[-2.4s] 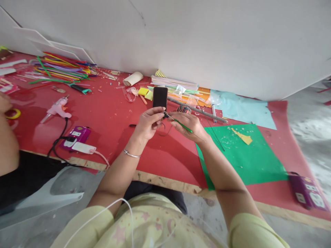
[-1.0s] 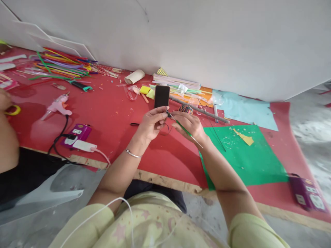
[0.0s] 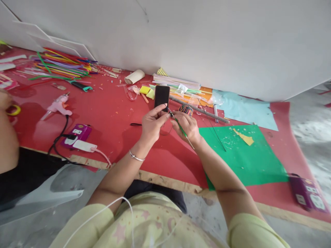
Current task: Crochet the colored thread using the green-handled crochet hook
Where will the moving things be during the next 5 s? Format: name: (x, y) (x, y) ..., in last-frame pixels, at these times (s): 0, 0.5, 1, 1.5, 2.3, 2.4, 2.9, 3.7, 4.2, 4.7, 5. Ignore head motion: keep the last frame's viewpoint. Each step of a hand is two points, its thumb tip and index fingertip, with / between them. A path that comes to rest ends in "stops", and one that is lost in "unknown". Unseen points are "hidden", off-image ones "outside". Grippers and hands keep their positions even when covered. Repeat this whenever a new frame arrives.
green-handled crochet hook: (182, 129) (184, 127) (180, 130) (181, 130) (188, 130) (189, 128) (190, 124) (185, 127) stops
left hand: (171, 114)/(166, 105) (171, 115)/(166, 105) (171, 117)/(169, 109) (166, 116)/(166, 108) (163, 118)/(166, 110) (164, 118)/(166, 111) (168, 117)/(168, 110) (166, 117)/(168, 109) (169, 118)/(168, 109) (168, 118)/(169, 110) (166, 118)/(168, 110)
right hand: (172, 123)/(169, 119) (173, 122)/(170, 120) (172, 125)/(170, 121) (172, 125)/(168, 120) (175, 125)/(168, 120) (177, 124)/(168, 123) (180, 118)/(168, 123) (177, 127)/(170, 121) (179, 126)/(171, 122) (175, 130)/(170, 122) (175, 127)/(168, 121)

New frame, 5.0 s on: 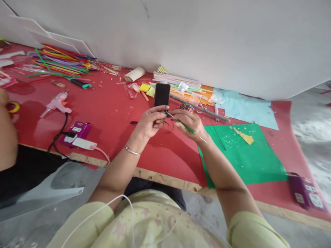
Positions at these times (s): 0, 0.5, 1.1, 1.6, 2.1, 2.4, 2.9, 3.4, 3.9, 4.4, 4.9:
green-handled crochet hook: (187, 127) (193, 124) (194, 124) (197, 123) (186, 130) (187, 130) (195, 123) (187, 119) (190, 115) (176, 101) (176, 101)
small crochet piece of multicolored thread: (168, 115) (168, 119) (170, 120) (170, 123) (167, 121) (166, 119) (166, 120) (169, 115) (174, 117) (171, 112) (173, 111)
left hand: (166, 116)/(168, 108) (165, 119)/(169, 111) (168, 121)/(169, 112) (167, 123)/(170, 114) (166, 118)/(168, 110) (165, 118)/(167, 109) (166, 120)/(168, 110) (170, 115)/(167, 99) (172, 116)/(170, 107) (164, 107)/(160, 98) (165, 106)/(159, 99)
right hand: (175, 125)/(169, 119) (177, 123)/(168, 118) (179, 122)/(169, 118) (180, 121)/(171, 120) (173, 128)/(166, 117) (173, 127)/(166, 118) (179, 121)/(169, 119) (174, 114)/(168, 113) (176, 109)/(174, 117) (176, 115)/(173, 110) (177, 112)/(173, 109)

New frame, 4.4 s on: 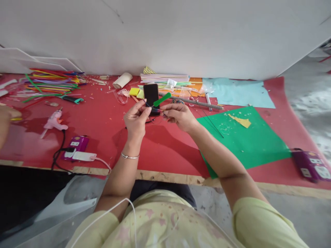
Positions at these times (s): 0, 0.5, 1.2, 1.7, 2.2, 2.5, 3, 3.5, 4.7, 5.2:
green-handled crochet hook: (162, 99) (161, 99) (156, 97) (158, 96) (160, 97) (162, 98) (160, 97) (162, 98) (176, 109) (175, 109)
small crochet piece of multicolored thread: (159, 111) (160, 109) (162, 106) (163, 104) (164, 105) (160, 107) (164, 104) (164, 107) (162, 113) (160, 111)
left hand: (151, 107)/(146, 99) (152, 107)/(145, 100) (146, 106)/(138, 100) (149, 106)/(141, 100) (151, 106)/(144, 101) (152, 107)/(146, 102) (150, 106)/(144, 102) (152, 106)/(145, 101) (158, 113)/(150, 97) (156, 110)/(142, 94)
right hand: (164, 113)/(161, 109) (164, 110)/(161, 107) (173, 101)/(172, 111) (175, 97)/(172, 103) (173, 95)/(173, 103) (164, 110)/(165, 102) (168, 102)/(169, 103) (168, 105)/(169, 103) (168, 104)/(168, 112) (168, 102)/(165, 111)

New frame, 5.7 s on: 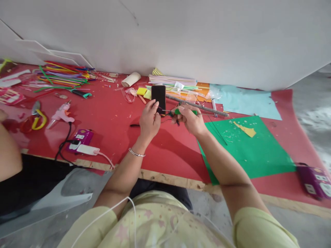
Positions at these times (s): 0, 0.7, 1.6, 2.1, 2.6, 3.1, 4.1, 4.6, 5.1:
left hand: (158, 112)/(159, 102) (138, 101)/(150, 108) (167, 118)/(167, 120) (170, 116)/(171, 114) (167, 114)/(165, 106) (169, 113)/(166, 106) (166, 115)/(167, 110) (166, 119)/(169, 114) (168, 121)/(170, 118)
right hand: (178, 106)/(178, 117) (177, 108)/(179, 118) (182, 106)/(186, 114) (177, 106)/(178, 117) (179, 106)/(176, 117) (180, 108)/(175, 118) (181, 103)/(182, 115) (182, 108)/(184, 118) (182, 113)/(183, 123)

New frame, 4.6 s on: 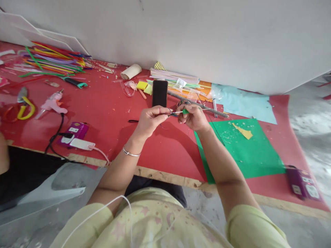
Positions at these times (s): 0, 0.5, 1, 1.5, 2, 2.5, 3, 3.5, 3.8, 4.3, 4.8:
green-handled crochet hook: (186, 112) (193, 114) (196, 116) (195, 118) (186, 124) (185, 121) (185, 122) (188, 120) (191, 117) (190, 113) (191, 113)
small crochet piece of multicolored thread: (174, 114) (175, 118) (176, 118) (174, 117) (169, 112) (168, 112) (168, 111) (168, 112) (168, 111) (170, 110) (172, 113)
left hand: (169, 116)/(171, 112) (170, 119)/(173, 115) (170, 118)/(173, 116) (168, 117)/(172, 116) (163, 112)/(168, 108) (162, 112)/(168, 108) (160, 110)/(165, 105) (161, 112)/(167, 109) (163, 112)/(166, 107) (166, 112)/(166, 107) (167, 114)/(167, 109)
right hand: (186, 106)/(186, 117) (186, 111)/(185, 121) (184, 115)/(187, 124) (180, 119)/(187, 125) (175, 119)/(177, 124) (175, 116)/(176, 122) (176, 116)/(174, 121) (177, 115)/(178, 122) (179, 110)/(180, 120) (181, 107)/(180, 119) (181, 108)/(182, 119)

